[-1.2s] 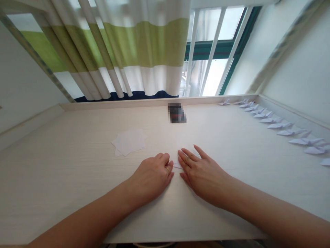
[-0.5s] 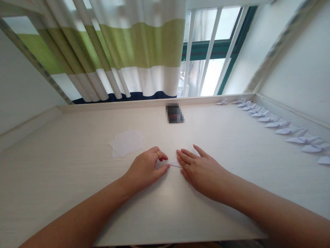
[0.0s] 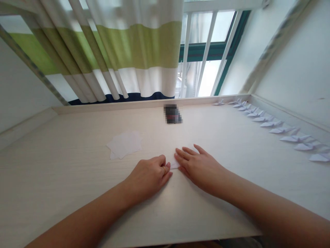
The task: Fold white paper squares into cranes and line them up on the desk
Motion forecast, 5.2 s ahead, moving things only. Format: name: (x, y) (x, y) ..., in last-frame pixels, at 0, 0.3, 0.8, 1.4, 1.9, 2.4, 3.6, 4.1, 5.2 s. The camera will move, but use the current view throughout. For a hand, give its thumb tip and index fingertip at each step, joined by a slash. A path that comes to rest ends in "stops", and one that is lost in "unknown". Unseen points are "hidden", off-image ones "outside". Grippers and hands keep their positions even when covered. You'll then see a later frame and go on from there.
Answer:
partly folded white paper crane: (174, 164) (173, 159) (174, 163) (175, 166) (175, 170) (175, 170) (174, 170) stops
left hand: (171, 170)/(167, 171) (173, 172)/(175, 173) (172, 161)/(170, 154) (172, 165)/(172, 162) (171, 165)/(170, 165) (170, 164)/(171, 166) (172, 164)/(173, 161) (170, 161)/(173, 160) (172, 162)/(169, 163)
right hand: (180, 165)/(175, 156) (177, 160)/(175, 155) (177, 158)/(175, 155) (180, 166)/(174, 159) (181, 168)/(181, 171) (182, 168)/(183, 172) (177, 163)/(175, 166) (177, 164)/(175, 158) (177, 160)/(177, 162)

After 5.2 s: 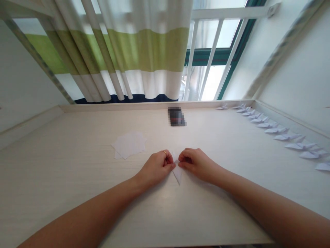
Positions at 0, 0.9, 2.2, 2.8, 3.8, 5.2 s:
partly folded white paper crane: (177, 171) (177, 174) (176, 171) (174, 173) (176, 163) (177, 157)
left hand: (176, 164)/(173, 165) (167, 171)/(174, 173) (170, 177)/(175, 173) (174, 171)/(174, 171) (178, 157)/(169, 146) (180, 161)/(172, 150)
right hand: (181, 163)/(180, 164) (187, 169)/(181, 177) (187, 169)/(183, 176) (184, 171)/(177, 168) (176, 161)/(181, 150) (177, 153)/(180, 154)

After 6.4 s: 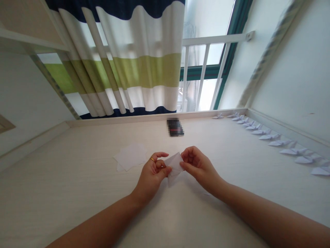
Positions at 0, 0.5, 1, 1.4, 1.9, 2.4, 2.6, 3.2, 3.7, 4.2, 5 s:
partly folded white paper crane: (174, 167) (174, 166) (175, 164) (174, 167) (173, 165) (176, 169) (175, 171) (174, 162) (173, 161) (175, 161) (169, 157)
left hand: (174, 166)/(168, 156) (173, 167)/(168, 156) (174, 166)/(166, 155) (171, 163)/(163, 154) (166, 160)/(166, 156) (172, 162)/(172, 158) (172, 162)/(171, 160) (173, 161)/(170, 162) (172, 161)/(168, 161) (174, 164)/(166, 155) (167, 158)/(158, 152)
right hand: (181, 162)/(184, 158) (180, 162)/(183, 163) (182, 169)/(170, 169) (181, 171)/(166, 167) (180, 174)/(166, 166) (186, 176)/(171, 171) (183, 179)/(174, 174) (175, 168)/(179, 172) (176, 165)/(180, 164) (176, 166)/(182, 157) (177, 160)/(182, 164)

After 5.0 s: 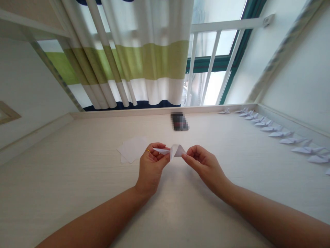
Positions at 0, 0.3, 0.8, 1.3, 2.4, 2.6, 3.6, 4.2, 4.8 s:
partly folded white paper crane: (175, 151) (175, 151) (175, 150) (175, 150) (181, 158) (181, 158) (177, 157) (175, 160) (174, 157)
left hand: (173, 152)/(164, 146) (173, 153)/(164, 146) (173, 152)/(164, 146) (174, 153)/(165, 147) (175, 151)/(177, 155) (174, 150)/(177, 153) (181, 157)/(178, 154) (183, 158)/(182, 159) (179, 154)/(180, 158)
right hand: (183, 154)/(188, 158) (182, 154)/(185, 162) (183, 155)/(183, 161) (184, 157)/(185, 162) (181, 164)/(186, 169) (181, 163)/(186, 169) (179, 161)/(183, 174) (184, 162)/(187, 167) (183, 160)/(180, 158)

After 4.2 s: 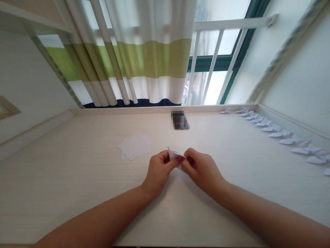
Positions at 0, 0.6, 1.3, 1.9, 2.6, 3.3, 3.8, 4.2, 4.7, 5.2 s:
left hand: (183, 156)/(183, 156) (180, 152)/(181, 156) (178, 150)/(179, 155) (180, 151)/(180, 155) (177, 151)/(172, 155) (178, 151)/(176, 148) (178, 153)/(175, 150) (179, 155)/(175, 153) (180, 154)/(175, 152) (180, 156)/(178, 154)
right hand: (184, 159)/(187, 165) (184, 158)/(180, 156) (176, 165)/(176, 159) (179, 159)/(183, 160) (183, 159)/(179, 156) (188, 155)/(181, 150) (186, 155)/(183, 149) (184, 157)/(181, 157) stops

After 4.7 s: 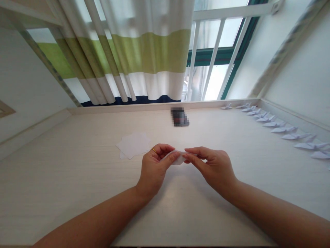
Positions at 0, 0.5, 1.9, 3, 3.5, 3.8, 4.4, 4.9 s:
partly folded white paper crane: (179, 158) (179, 158) (179, 154) (180, 160) (181, 164) (182, 165) (185, 161) (182, 158)
left hand: (179, 152)/(174, 150) (180, 154)/(177, 152) (177, 153)/(175, 151) (181, 156)/(174, 151) (181, 159)/(177, 151) (180, 164)/(179, 156) (179, 162)/(176, 154) (169, 150)/(169, 148)
right hand: (185, 154)/(183, 152) (186, 156)/(182, 154) (187, 152)/(186, 152) (186, 147)/(185, 149) (185, 156)/(185, 156) (185, 157)/(186, 157) (189, 151)/(190, 152) (187, 151)/(188, 153)

